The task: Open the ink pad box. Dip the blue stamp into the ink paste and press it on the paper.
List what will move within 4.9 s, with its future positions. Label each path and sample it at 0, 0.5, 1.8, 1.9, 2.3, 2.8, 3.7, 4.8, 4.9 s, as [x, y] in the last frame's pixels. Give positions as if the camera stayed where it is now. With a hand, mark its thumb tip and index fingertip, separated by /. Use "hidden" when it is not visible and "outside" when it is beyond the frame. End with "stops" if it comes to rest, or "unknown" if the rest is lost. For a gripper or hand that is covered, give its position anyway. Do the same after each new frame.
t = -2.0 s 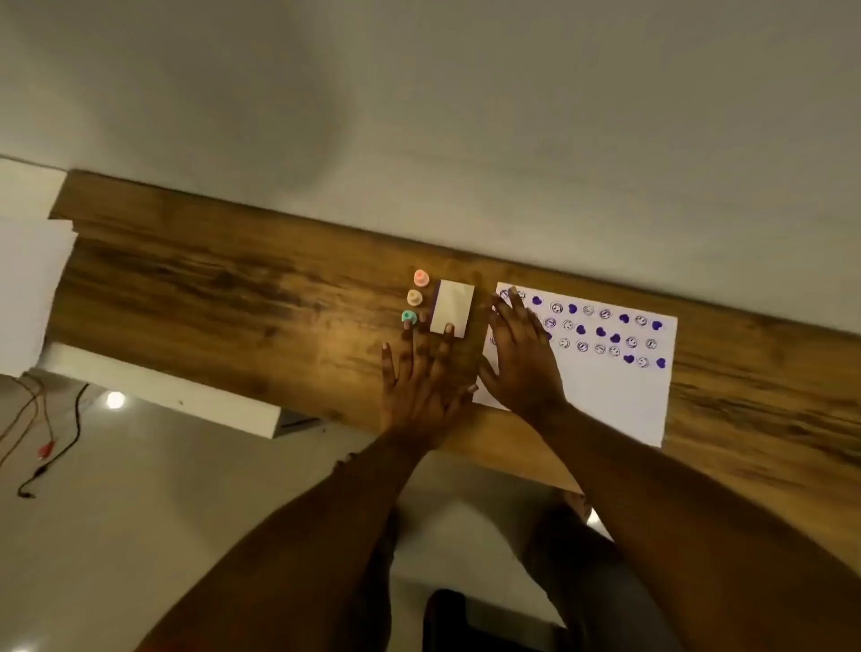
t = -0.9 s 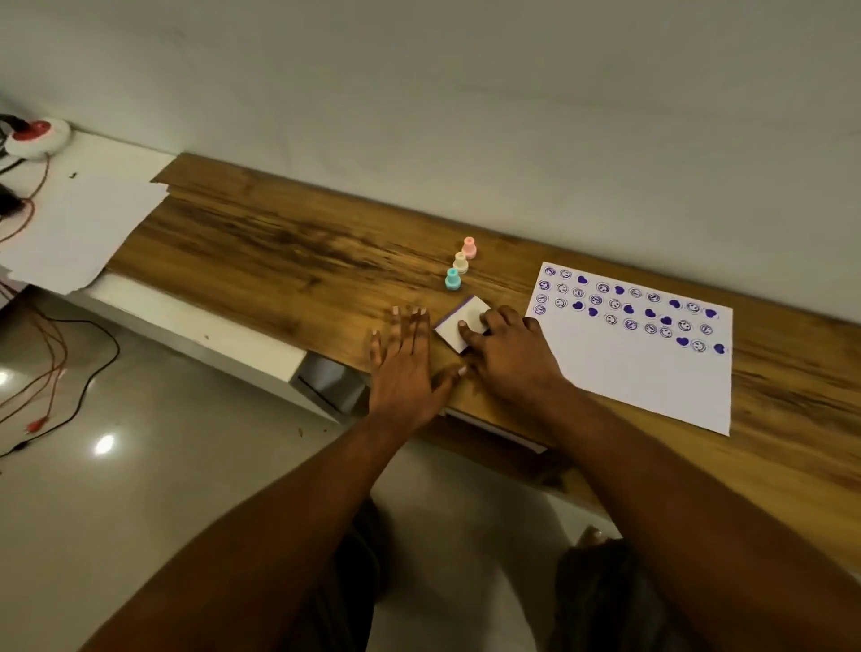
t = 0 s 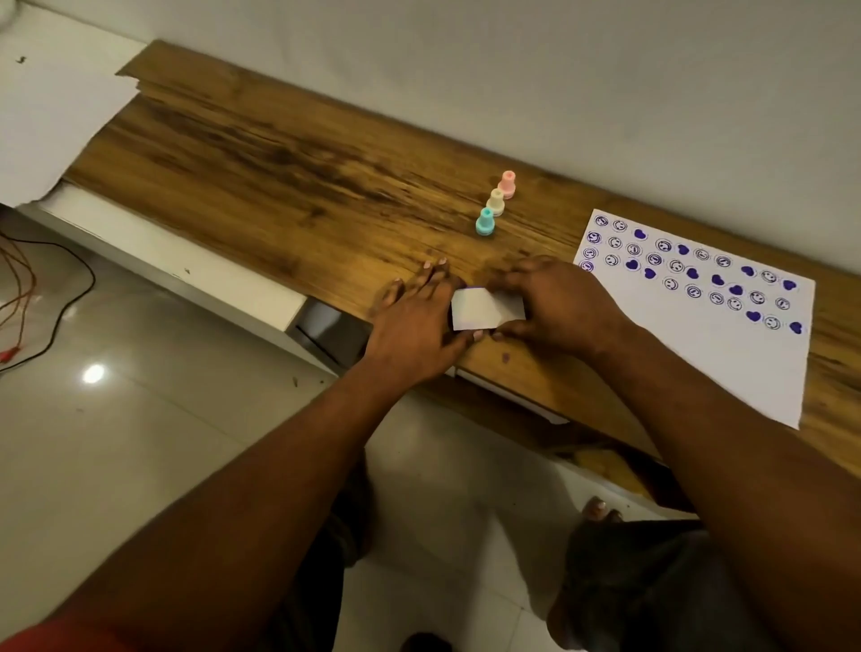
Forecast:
blue stamp: [486, 222] [486, 222] [486, 222] [486, 222] [486, 222] [479, 234] [461, 275] [485, 306] [485, 307]
left hand: [479, 327]/[458, 277] [479, 330]/[455, 275] [475, 338]/[448, 276] [475, 338]/[449, 277] [478, 339]/[449, 273] [475, 299]/[432, 243] [457, 295]/[446, 273] [441, 298]/[435, 272] [443, 300]/[436, 272]
right hand: [492, 330]/[484, 278] [501, 291]/[499, 291] [500, 261]/[497, 242] [500, 264]/[497, 244] [502, 229]/[507, 194] [473, 237]/[478, 220] [458, 280]/[462, 266] [476, 307]/[492, 298] [476, 310]/[489, 293]

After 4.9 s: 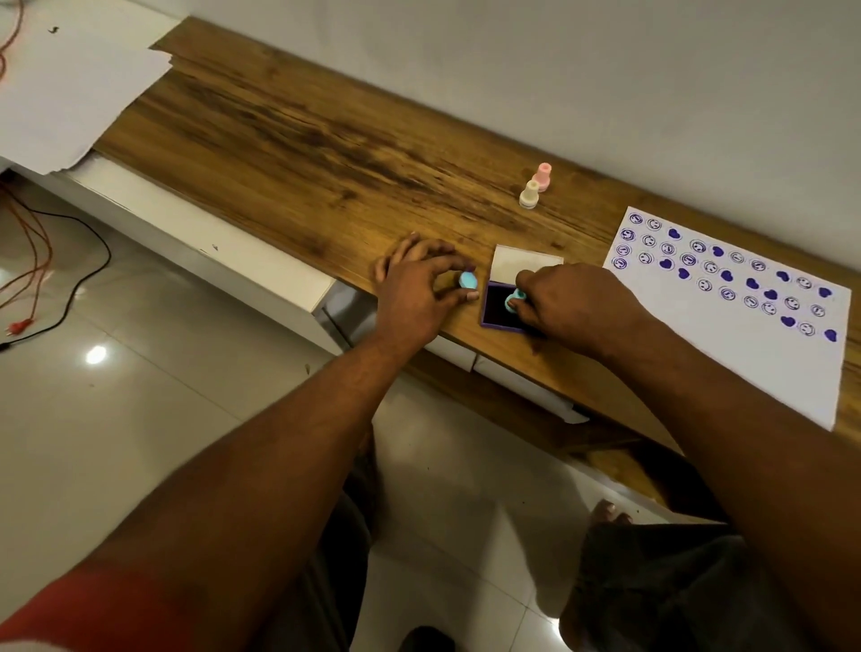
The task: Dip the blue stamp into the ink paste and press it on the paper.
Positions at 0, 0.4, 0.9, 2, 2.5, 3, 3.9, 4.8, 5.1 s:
blue stamp: [515, 298] [506, 305] [603, 261] [649, 258] [702, 248] [774, 236] [516, 249] [472, 278] [469, 278]
left hand: [475, 288]/[468, 260] [476, 290]/[462, 246] [519, 244]/[520, 220] [637, 357]/[628, 309] [638, 354]/[629, 307] [643, 355]/[623, 311] [472, 301]/[452, 258] [467, 296]/[462, 269] [466, 297]/[461, 266]
right hand: [510, 299]/[522, 284] [521, 311]/[528, 290] [597, 252]/[614, 283] [641, 252]/[666, 270] [640, 254]/[662, 264] [768, 237]/[750, 253] [511, 255]/[514, 238] [470, 281]/[463, 260] [465, 279]/[452, 258]

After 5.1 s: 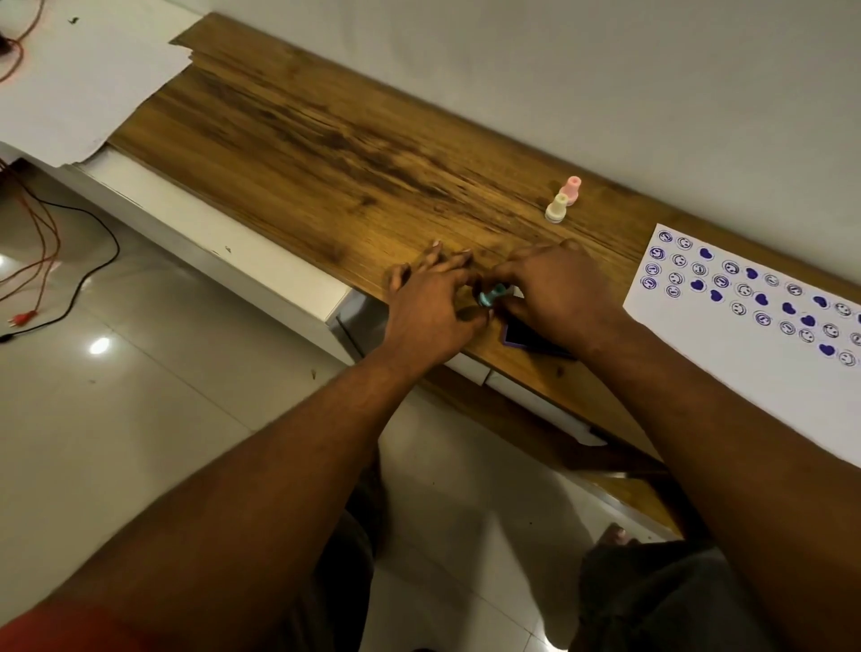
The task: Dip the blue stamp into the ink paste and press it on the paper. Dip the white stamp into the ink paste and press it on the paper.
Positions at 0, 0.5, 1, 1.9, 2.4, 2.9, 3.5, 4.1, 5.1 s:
blue stamp: [494, 294] [489, 288] [495, 244] stops
white stamp: [557, 208] [557, 208] [557, 208] [559, 225] [548, 253] [538, 266] [525, 278] [526, 278] hidden
round white stamp cap: hidden hidden hidden hidden hidden [525, 271] [513, 283] [513, 283] hidden
left hand: [488, 313]/[483, 280] [488, 309]/[481, 267] [491, 305]/[471, 251] [486, 292]/[464, 225] [538, 273]/[515, 235] [543, 280]/[522, 258] [525, 292]/[512, 267] [527, 289]/[513, 265] [540, 355]/[523, 285]
right hand: [489, 295]/[476, 272] [490, 289]/[481, 262] [488, 249]/[507, 227] [564, 221]/[572, 202] [551, 247]/[552, 246] [545, 260]/[545, 252] [528, 274]/[535, 275] [534, 268]/[537, 285] [532, 302]/[554, 307]

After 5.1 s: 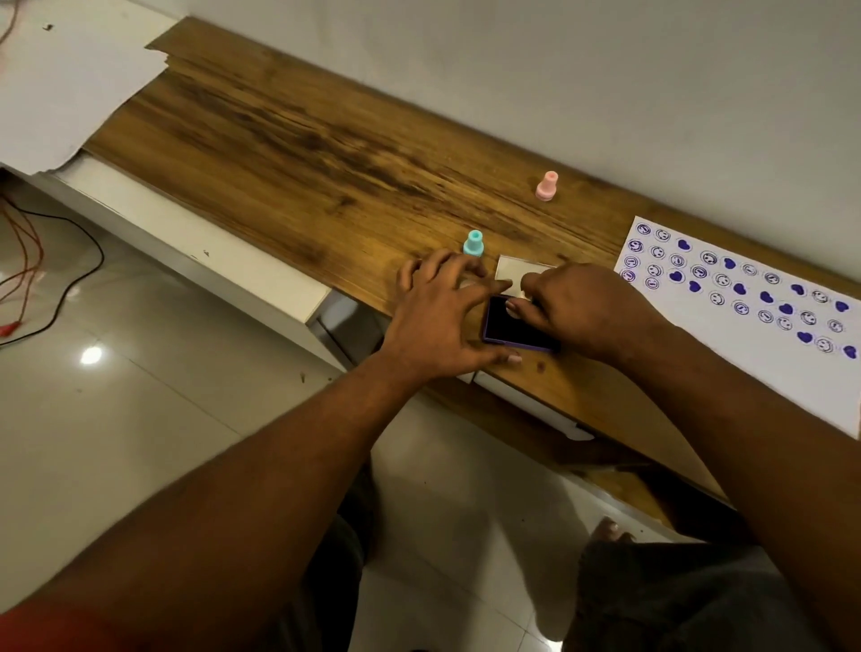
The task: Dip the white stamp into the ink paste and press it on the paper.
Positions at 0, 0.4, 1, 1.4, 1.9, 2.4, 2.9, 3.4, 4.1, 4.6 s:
white stamp: hidden hidden hidden [647, 254] hidden hidden hidden [763, 237] [724, 227] [532, 267]
left hand: [518, 351]/[501, 281] [515, 343]/[501, 293] [508, 347]/[504, 293] [535, 342]/[510, 268] [683, 381]/[659, 304] [674, 389]/[663, 315] [675, 389]/[661, 315] [685, 378]/[661, 316] [692, 356]/[666, 302] [479, 292]/[460, 262]
right hand: [509, 298]/[532, 302] [506, 286]/[530, 282] [513, 328]/[520, 304] [665, 240]/[647, 268] [692, 274]/[711, 300] [705, 237]/[728, 263] [670, 275]/[692, 285] [775, 226]/[744, 269] [729, 225]/[701, 239] [529, 269]/[534, 251]

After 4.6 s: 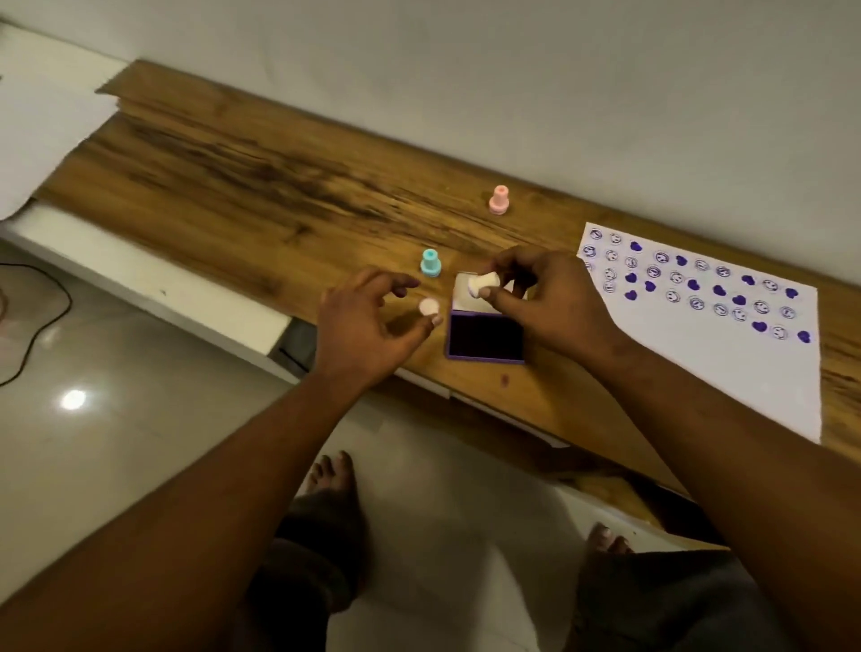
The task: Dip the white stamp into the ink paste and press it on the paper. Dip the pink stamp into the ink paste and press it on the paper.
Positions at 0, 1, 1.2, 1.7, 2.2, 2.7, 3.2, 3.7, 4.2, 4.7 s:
white stamp: [483, 284] [431, 305] [430, 306] [425, 300] stops
pink stamp: [499, 200] [499, 200] [499, 200] [499, 200] [499, 200] [506, 229] [501, 311] [496, 322] [459, 319] [475, 310]
round pink stamp cap: hidden hidden hidden hidden hidden hidden [485, 319] [483, 327] [445, 322] [386, 303]
left hand: [436, 312]/[415, 283] [432, 314]/[420, 287] [429, 315]/[419, 293] [429, 316]/[414, 289] [444, 303]/[403, 276] [449, 289]/[408, 266] [494, 332]/[478, 297] [490, 336]/[480, 306] [449, 339]/[448, 309] [394, 305]/[379, 286]
right hand: [481, 286]/[485, 267] [422, 301]/[419, 279] [420, 304]/[416, 282] [417, 298]/[411, 273] [503, 226]/[517, 191] [513, 240]/[508, 227] [496, 308]/[496, 309] [494, 318]/[508, 349] [449, 319]/[471, 328] [460, 310]/[482, 318]

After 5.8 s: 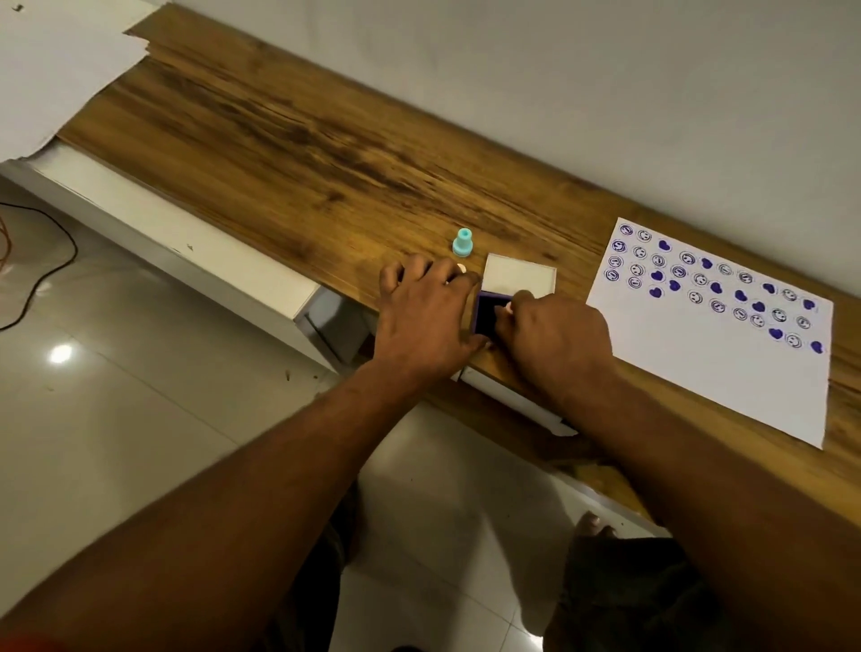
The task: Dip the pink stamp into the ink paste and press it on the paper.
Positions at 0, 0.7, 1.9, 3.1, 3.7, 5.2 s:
pink stamp: [509, 308] hidden hidden [841, 298] [730, 255] [427, 271]
left hand: [495, 329]/[470, 272] [499, 331]/[468, 259] [682, 394]/[660, 324] [693, 407]/[658, 326] [695, 391]/[671, 316] [428, 280]/[411, 257]
right hand: [500, 315]/[521, 307] [506, 295]/[524, 301] [692, 270]/[707, 295] [847, 304]/[820, 324] [729, 250]/[721, 247] [422, 265]/[420, 253]

